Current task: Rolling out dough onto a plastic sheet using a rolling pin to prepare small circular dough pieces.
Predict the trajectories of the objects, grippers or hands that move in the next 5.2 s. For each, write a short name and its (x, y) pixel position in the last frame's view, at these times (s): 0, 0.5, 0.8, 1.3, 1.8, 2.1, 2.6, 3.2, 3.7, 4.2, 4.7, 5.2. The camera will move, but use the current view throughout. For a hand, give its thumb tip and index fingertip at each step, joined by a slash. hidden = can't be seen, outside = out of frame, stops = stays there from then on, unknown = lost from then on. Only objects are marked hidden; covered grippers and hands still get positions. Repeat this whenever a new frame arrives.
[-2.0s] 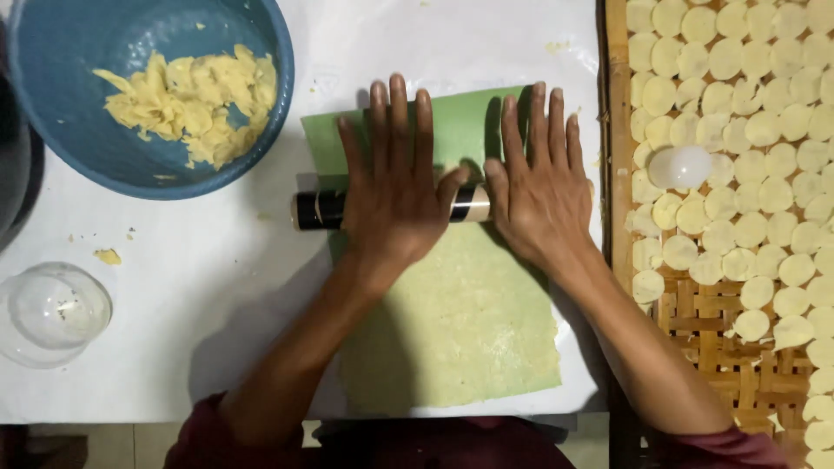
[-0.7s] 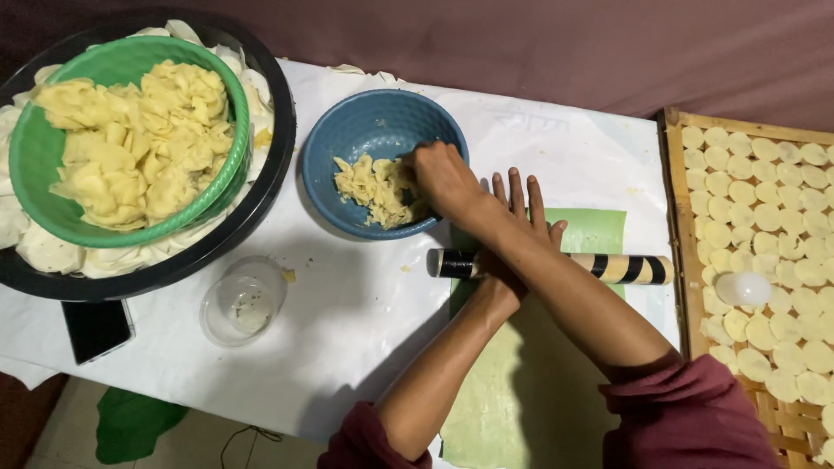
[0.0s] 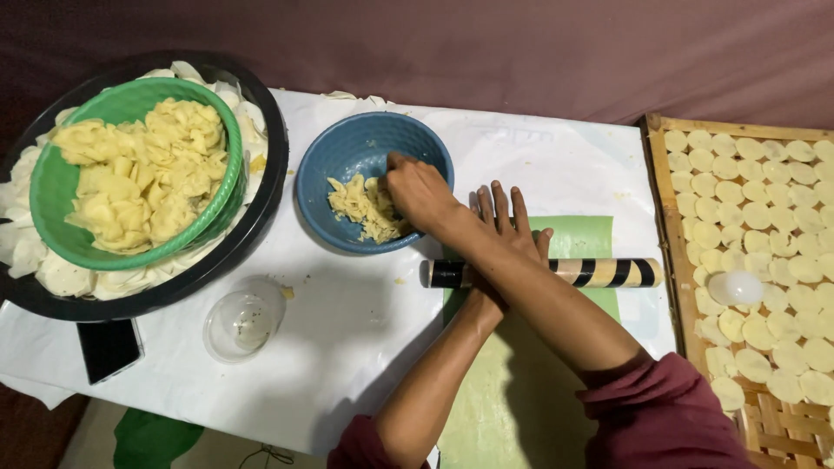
black-striped rolling pin: (541, 274) (542, 274) (539, 270) (541, 269) (536, 262) (531, 280) (545, 288) (534, 238) (525, 282) (484, 330) (501, 324) (496, 295)
small lump of dough: hidden hidden hidden hidden hidden (595, 244) (608, 290) (621, 333) (616, 344) (588, 356) (571, 348) (587, 366)
left hand: (552, 233)/(513, 191) (559, 216)/(501, 182) (551, 229)/(510, 184) (549, 229)/(510, 185) (553, 235)/(521, 195) (546, 261)/(535, 246) (542, 307)/(542, 275) (542, 262)/(520, 233) (523, 311)/(523, 270) (489, 353)/(479, 317) (516, 341)/(520, 306) (531, 306)/(497, 267)
right hand: (397, 187)/(393, 179) (389, 204)/(377, 197) (392, 179)/(390, 182) (384, 179)/(386, 181) (383, 199)/(365, 153) (590, 246)/(600, 226) (670, 406)/(609, 341) (621, 363)/(619, 350) (609, 263)/(605, 239) (597, 357)/(589, 337) (569, 341)/(558, 296) (594, 366)/(597, 344)

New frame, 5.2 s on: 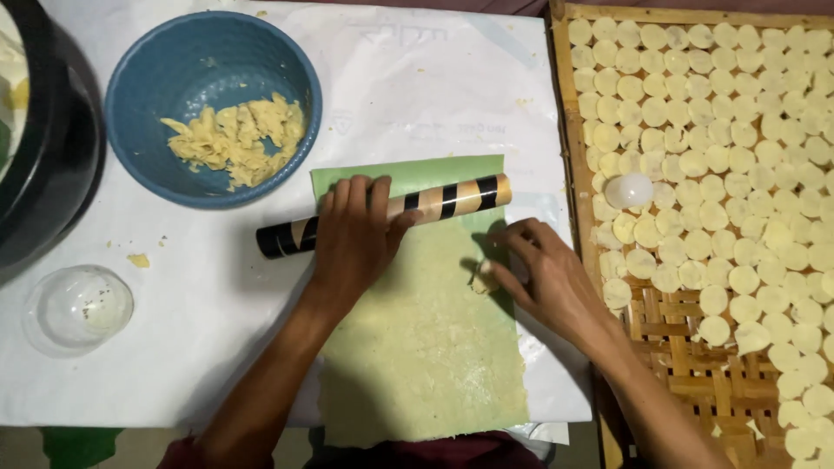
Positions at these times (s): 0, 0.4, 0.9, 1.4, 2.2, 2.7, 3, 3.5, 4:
black-striped rolling pin: (384, 215) (395, 204) (445, 311) (440, 313) (426, 266) (390, 257) (413, 281) (434, 309) (431, 301)
green plastic sheet with flattened dough: (417, 297) (417, 297) (417, 297) (417, 297) (404, 283) (402, 287) (406, 288) (406, 281) (406, 281)
small lump of dough: (483, 276) (504, 280) (539, 330) (518, 301) (485, 257) stops
left hand: (422, 223)/(384, 182) (414, 222)/(391, 181) (467, 328)/(456, 286) (462, 326)/(459, 285) (446, 282)/(435, 244) (407, 272)/(415, 231) (434, 297)/(434, 266) (462, 327)/(458, 296) (463, 306)/(444, 251)
right hand: (492, 274)/(496, 250) (513, 296)/(509, 274) (547, 338)/(530, 316) (503, 271)/(498, 225) (454, 182)/(446, 153) (449, 167)/(449, 140) (498, 173)/(488, 147) (511, 252)/(507, 207) (488, 221)/(499, 170)

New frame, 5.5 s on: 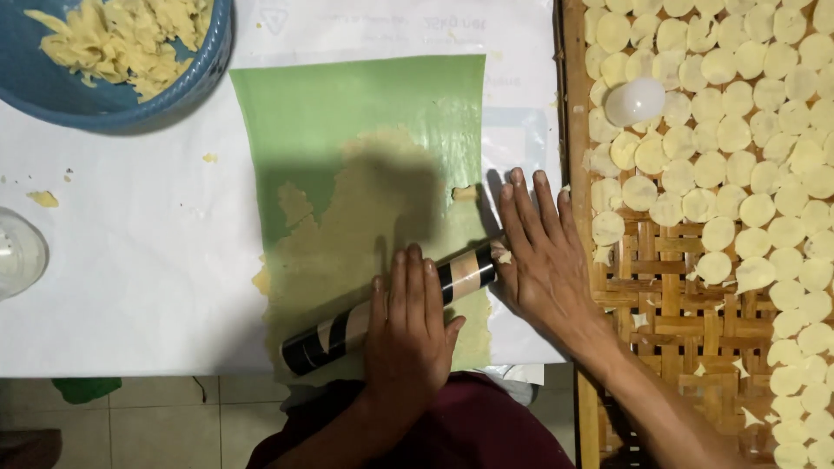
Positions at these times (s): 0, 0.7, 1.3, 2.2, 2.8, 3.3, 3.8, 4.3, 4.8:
black-striped rolling pin: (420, 296) (416, 319) (412, 324) (415, 306) (404, 276) (403, 290) (407, 266) (392, 233) (398, 263)
small lump of dough: (465, 193) (465, 193) (465, 193) (465, 193) (465, 212) (465, 240) stops
left hand: (463, 318)/(431, 262) (434, 336)/(422, 289) (432, 338)/(413, 286) (463, 312)/(417, 247) (438, 295)/(434, 262) (412, 293)/(433, 274) (436, 275)/(437, 236) (441, 213)/(404, 158) (433, 275)/(432, 233)
right hand: (496, 246)/(508, 188) (542, 275)/(539, 221) (476, 334)/(491, 277) (482, 313)/(510, 246) (489, 224)/(470, 188) (478, 254)/(464, 232) (486, 239)/(482, 196) (465, 163)/(467, 111) (504, 226)/(508, 170)

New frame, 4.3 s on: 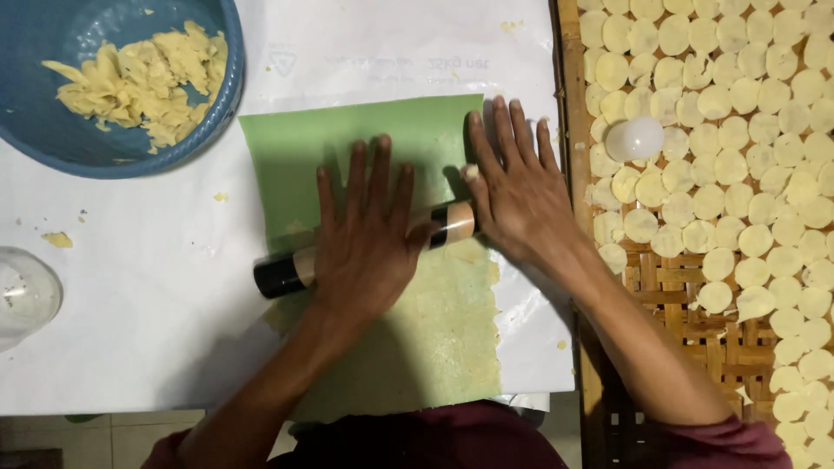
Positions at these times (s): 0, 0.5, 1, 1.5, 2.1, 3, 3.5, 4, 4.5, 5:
black-striped rolling pin: (395, 238) (400, 268) (407, 273) (407, 276) (401, 199) (410, 298) (409, 278) (398, 207) (399, 192) (406, 236)
left hand: (443, 220)/(409, 165) (434, 281)/(434, 240) (438, 289)/(426, 238) (442, 288)/(423, 235) (415, 131)/(378, 73) (431, 305)/(427, 265) (441, 289)/(419, 238) (422, 113)/(373, 52) (413, 196)/(426, 162) (445, 246)/(434, 191)
right hand: (469, 171)/(472, 119) (505, 235)/(511, 180) (499, 253)/(510, 193) (493, 250)/(509, 192) (495, 73)/(523, 21) (502, 307)/(507, 262) (490, 293)/(510, 239) (484, 117)/(511, 59) (525, 98)/(514, 69) (464, 223)/(492, 158)

